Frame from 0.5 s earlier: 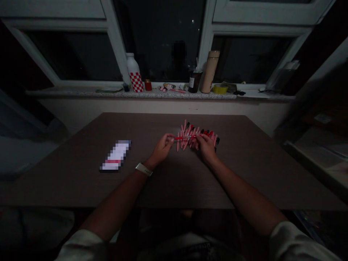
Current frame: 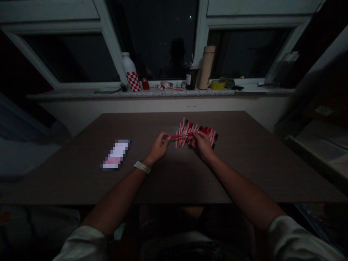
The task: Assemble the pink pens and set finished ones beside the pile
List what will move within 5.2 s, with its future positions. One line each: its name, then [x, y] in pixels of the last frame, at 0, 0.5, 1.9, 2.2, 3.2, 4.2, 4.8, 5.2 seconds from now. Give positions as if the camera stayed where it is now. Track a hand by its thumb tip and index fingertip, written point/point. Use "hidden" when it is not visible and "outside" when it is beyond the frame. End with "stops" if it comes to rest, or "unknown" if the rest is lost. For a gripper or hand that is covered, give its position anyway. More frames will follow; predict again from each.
red pen grip section: [174, 137] [173, 137] [167, 137] [165, 136] [163, 142] stops
thin red ink refill: hidden hidden hidden hidden [177, 140] [172, 140] [168, 143] [168, 148]
left hand: [170, 138]/[171, 138] [172, 138]/[171, 139] [163, 132]/[164, 140] [161, 131]/[162, 140] [160, 140]/[160, 140] [165, 141]/[165, 141] [161, 140]/[163, 140] [160, 141]/[162, 140]

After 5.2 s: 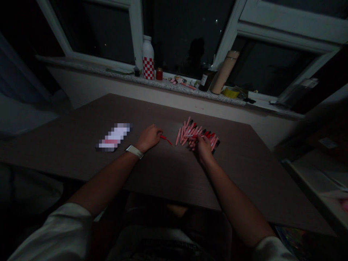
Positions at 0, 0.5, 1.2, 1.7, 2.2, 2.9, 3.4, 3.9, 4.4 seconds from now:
clear pen barrel: [190, 136] [188, 136] [180, 141] [180, 140] [181, 140] [181, 140] [181, 140] [180, 139] [185, 139]
red and clear pen cap: hidden hidden [187, 138] [188, 138] [188, 138] [189, 138] [187, 138] [185, 138] [167, 124]
left hand: [161, 133]/[163, 133] [162, 133]/[163, 134] [175, 144]/[175, 142] [171, 139]/[172, 139] [166, 131]/[167, 131] [170, 137]/[174, 138] [177, 143]/[178, 140] [175, 141]/[178, 138] [162, 128]/[162, 127]
right hand: [197, 133]/[197, 137] [195, 133]/[195, 137] [185, 139]/[183, 139] [185, 139]/[184, 138] [185, 139]/[184, 137] [186, 139]/[186, 133] [185, 139]/[184, 137] [182, 140]/[181, 139] [181, 141]/[182, 137]

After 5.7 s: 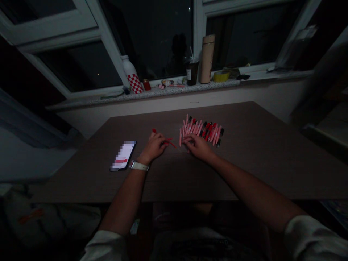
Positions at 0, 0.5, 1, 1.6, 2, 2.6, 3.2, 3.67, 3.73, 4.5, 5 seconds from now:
thin red ink refill: [172, 144] [172, 144] [174, 144] [179, 143] [182, 145] hidden hidden hidden hidden hidden hidden
left hand: [168, 144]/[169, 142] [169, 143]/[168, 143] [173, 147]/[175, 144] [180, 148]/[179, 147] [179, 145]/[180, 144] [185, 151]/[188, 150] [175, 141]/[177, 138] [162, 141]/[164, 140] [162, 141]/[164, 140] [161, 141]/[160, 140] [163, 139]/[163, 139]

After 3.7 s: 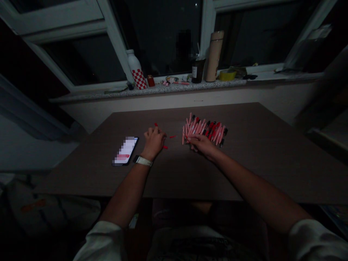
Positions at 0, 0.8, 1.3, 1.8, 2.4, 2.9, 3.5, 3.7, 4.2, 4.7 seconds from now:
red pen grip section: [165, 147] [165, 147] [165, 147] hidden hidden hidden [167, 145] [170, 139] [174, 138] [177, 141]
left hand: [165, 138]/[167, 137] [163, 138]/[163, 137] [166, 136]/[166, 136] [173, 135]/[174, 136] [175, 137]/[176, 137] [175, 136]/[176, 136] [169, 147]/[167, 145] [172, 141]/[171, 139] [175, 141]/[175, 139] [180, 145]/[180, 141]

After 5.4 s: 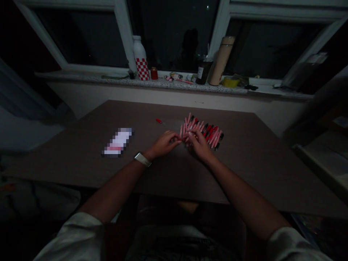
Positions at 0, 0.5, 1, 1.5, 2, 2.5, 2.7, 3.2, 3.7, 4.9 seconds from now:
red pen grip section: [179, 138] [180, 138] [166, 132] [166, 132] [169, 132] [169, 136] [169, 137] [175, 135] stops
left hand: [181, 143]/[180, 141] [181, 140]/[181, 138] [167, 133]/[168, 132] [168, 134]/[168, 134] [169, 133]/[171, 133] [172, 139]/[172, 138] [172, 140]/[171, 139] [179, 137]/[180, 136] [181, 138]/[181, 136] [178, 135]/[180, 135]
right hand: [188, 135]/[187, 133] [180, 144]/[180, 139] [184, 138]/[182, 135] [185, 136]/[185, 142] [186, 138]/[185, 140] stops

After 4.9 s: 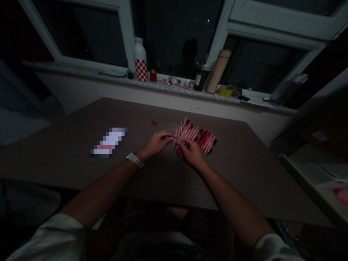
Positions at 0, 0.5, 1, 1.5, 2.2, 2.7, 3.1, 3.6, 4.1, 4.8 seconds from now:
red pen grip section: [171, 138] [171, 138] [171, 140] [175, 141] [176, 142] [177, 142] [180, 138] stops
red and clear pen cap: [154, 123] [154, 123] [154, 123] [154, 123] [154, 123] [161, 128] [167, 133] [176, 141] [180, 144] [176, 148]
left hand: [173, 138]/[175, 138] [174, 140]/[175, 139] [175, 144]/[174, 142] [175, 143]/[179, 142] [165, 132]/[167, 129] unknown
right hand: [178, 143]/[177, 146] [178, 144]/[177, 147] [177, 145]/[176, 147] [175, 146]/[174, 147] [175, 144]/[175, 147] [177, 142]/[177, 145] [179, 141]/[178, 142] [182, 138]/[182, 139] [183, 138]/[183, 139] [180, 140]/[180, 141]

